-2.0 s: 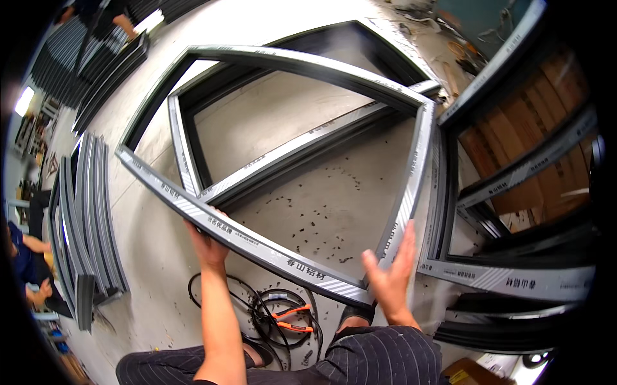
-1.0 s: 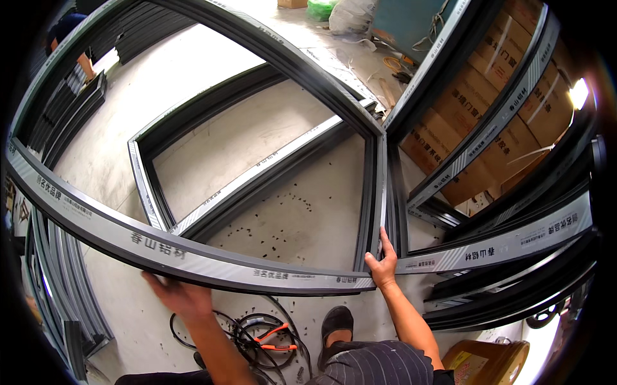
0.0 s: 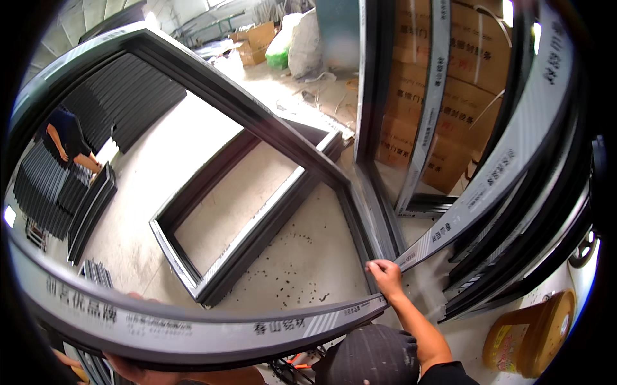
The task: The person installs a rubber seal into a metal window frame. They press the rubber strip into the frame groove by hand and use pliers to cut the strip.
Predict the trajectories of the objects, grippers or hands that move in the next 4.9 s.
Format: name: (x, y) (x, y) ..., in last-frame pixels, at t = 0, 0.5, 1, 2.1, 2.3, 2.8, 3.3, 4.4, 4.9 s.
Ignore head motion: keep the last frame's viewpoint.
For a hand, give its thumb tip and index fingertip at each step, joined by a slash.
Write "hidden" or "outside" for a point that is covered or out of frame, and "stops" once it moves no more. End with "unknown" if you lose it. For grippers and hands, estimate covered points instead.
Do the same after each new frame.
dark metal window frame with printed film: (188, 202) (398, 42) (138, 279) stops
dark metal window frame with printed film: (241, 202) (241, 202) (241, 202) (207, 215) (213, 214) (216, 210) (194, 247) (169, 247) (169, 247)
dark metal window frame with printed film: (244, 211) (244, 211) (244, 211) (244, 211) (241, 206) (237, 209) (211, 247) (171, 255) (171, 255)
black rubber seal strip: (287, 371) (287, 371) (287, 371) (287, 371) (287, 371) (287, 371) (287, 371) (287, 371) (278, 362)
orange-handled cutting pliers: (299, 365) (299, 365) (299, 365) (299, 365) (299, 365) (299, 365) (299, 365) (299, 365) (263, 343)
left hand: (105, 349)/(95, 318) (479, 381)/(368, 102) (269, 300)/(268, 279) (200, 299)/(203, 300) (210, 287)/(215, 291) (207, 282)/(211, 288) (195, 328)/(198, 332) (242, 354)/(244, 356) (272, 371)/(274, 372)
right hand: (372, 266)/(371, 267) (391, 315)/(398, 299) (385, 334)/(386, 330) (244, 249)/(253, 249) (258, 225)/(278, 229) (268, 209)/(280, 216) (245, 255)/(259, 254) (310, 358)/(308, 349) (273, 344)/(268, 336)

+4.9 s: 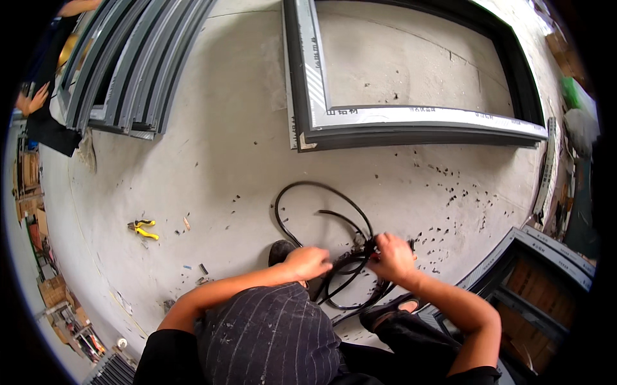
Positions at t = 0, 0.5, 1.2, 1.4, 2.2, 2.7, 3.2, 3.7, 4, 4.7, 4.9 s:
black rubber seal strip: (337, 255) (364, 236) (352, 168) (303, 188) (323, 206) (318, 207) (321, 204) (318, 205) (321, 206) (329, 207) (327, 210)
orange-handled cutting pliers: (378, 254) (463, 171) (462, 107) (449, 114) (462, 179) (442, 191) (430, 191) (406, 204) (406, 210) (402, 207) (401, 199)
left hand: (332, 268)/(325, 263) (332, 256)/(330, 254) (486, 2)/(467, 12) (364, 94)/(356, 108) (389, 120)/(384, 129) (359, 157)/(359, 171) (354, 166)/(355, 180) (356, 168)/(355, 183) (357, 174)/(355, 188) (359, 184)/(358, 194) (356, 183)/(356, 193)
right hand: (375, 258)/(381, 246) (454, 187)/(460, 174) (442, 76)/(456, 90) (447, 78)/(451, 100) (455, 168)/(441, 161) (436, 185)/(426, 180) (418, 183)/(415, 179) (401, 223)/(397, 219) (398, 226)/(397, 226) (396, 224)/(395, 226) (395, 215)/(396, 217)

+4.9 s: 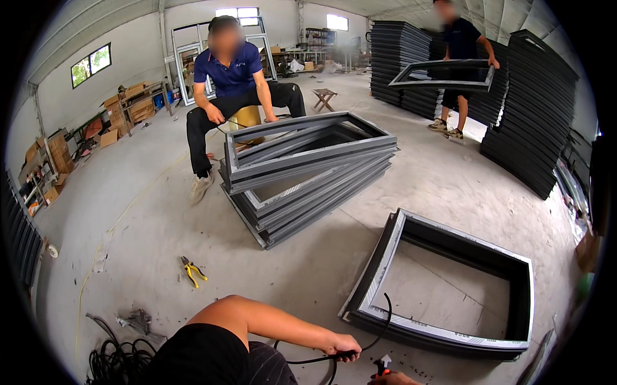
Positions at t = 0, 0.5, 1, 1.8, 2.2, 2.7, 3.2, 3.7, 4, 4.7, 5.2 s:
black rubber seal strip: (333, 358) (326, 373) (301, 339) (270, 312) (272, 314) (278, 313) (274, 306) (276, 312) (276, 319) (288, 331) (246, 290)
orange-handled cutting pliers: (384, 369) (387, 302) (396, 309) (420, 289) (411, 289) (405, 291) (400, 287) (397, 292) (397, 295) (394, 299) (345, 259)
left hand: (361, 352)/(357, 357) (301, 371)/(293, 372) (285, 342)/(276, 348) (249, 335)/(248, 339) (249, 339)/(248, 341) (253, 342)/(252, 343) (252, 335)/(253, 338) (252, 338)/(250, 343) (249, 341)/(247, 344) (247, 339)/(245, 340) (261, 253)/(264, 263)
right hand: (374, 378)/(373, 380) (380, 305)/(388, 302) (389, 316)/(401, 309) (405, 285)/(418, 289) (399, 284)/(413, 288) (394, 288)/(406, 293) (389, 284)/(401, 290) (388, 290)/(401, 295) (389, 293)/(404, 296) (380, 294)/(400, 297) (342, 246)/(342, 252)

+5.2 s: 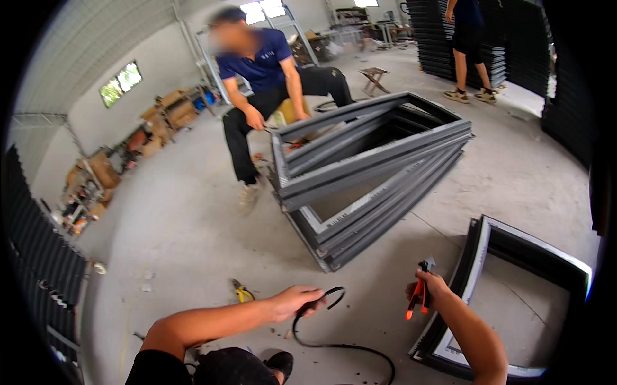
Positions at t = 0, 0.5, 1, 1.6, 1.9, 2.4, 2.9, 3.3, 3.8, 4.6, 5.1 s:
black rubber seal strip: (304, 339) (391, 336) (396, 362) (410, 368) (389, 370) (382, 373) (403, 361) (404, 361) (406, 361) (387, 359) (386, 353)
orange-handled cutting pliers: (420, 287) (403, 280) (425, 299) (481, 297) (494, 302) (523, 293) (457, 332) (450, 328) (452, 328) (445, 324) (424, 376)
left hand: (322, 294)/(326, 304) (432, 295)/(430, 305) (431, 326)/(435, 334) (444, 328)/(445, 336) (445, 359)/(440, 364) (447, 340)/(444, 345) (437, 313)/(435, 311) (430, 314)/(431, 309) (431, 316)/(436, 308) (428, 316)/(429, 311) (426, 307)/(430, 315)
right hand: (418, 272)/(417, 277) (392, 286)/(391, 286) (418, 287)/(413, 292) (480, 284)/(477, 286) (494, 291)/(491, 293) (521, 284)/(523, 280) (444, 337)/(448, 329) (439, 337)/(445, 326) (441, 336)/(448, 327) (442, 331)/(450, 328) outside/(430, 378)

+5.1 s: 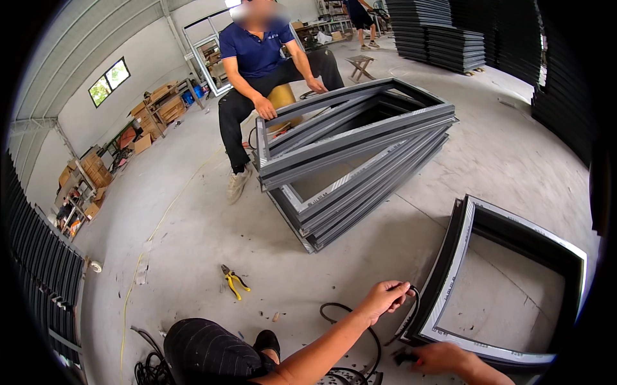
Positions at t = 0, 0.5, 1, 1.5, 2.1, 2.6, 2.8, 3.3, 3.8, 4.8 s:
black rubber seal strip: (371, 332) (389, 342) (403, 332) (427, 294) (427, 299) (421, 301) (422, 302) (415, 321) stops
orange-handled cutting pliers: (413, 358) (418, 381) (430, 379) stops
left hand: (410, 285)/(416, 293) (422, 291)/(429, 290) (418, 281)/(428, 283) (408, 271)/(414, 273) (417, 281)/(421, 284) (415, 282)/(419, 287) (416, 283)/(419, 290) (429, 309)/(422, 308) stops
right hand: (411, 370)/(420, 361) (402, 384)/(408, 375) (402, 326)/(398, 330) (434, 308)/(442, 312) (437, 310)/(445, 308) (423, 311)/(431, 301) (424, 310)/(430, 302) (423, 323)/(425, 317) (422, 323)/(427, 319) (423, 322)/(428, 314)

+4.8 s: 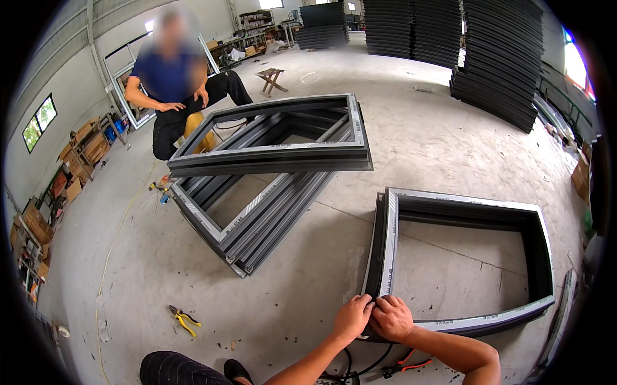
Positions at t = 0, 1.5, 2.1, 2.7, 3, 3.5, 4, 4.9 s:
dark metal window frame with printed film: (463, 263) (463, 263) (445, 275) (444, 282) (444, 282) (444, 282) (443, 288) (436, 282)
black rubber seal strip: (366, 322) (338, 371) (336, 365) (332, 374) (340, 359) (345, 359) (346, 363) (340, 361)
left hand: (373, 302)/(368, 302) (358, 320)/(353, 316) (342, 311)/(340, 314) (350, 333)/(348, 329) (347, 328)/(344, 327) (347, 342)/(342, 344) (347, 350)/(344, 353) (347, 340)/(348, 344)
right hand: (372, 318)/(374, 310) (366, 354)/(369, 349) (382, 333)/(386, 331) (354, 367)/(358, 365) (355, 362)/(357, 360) (354, 363)/(355, 360) (354, 369)/(354, 369) (350, 373)/(350, 372)

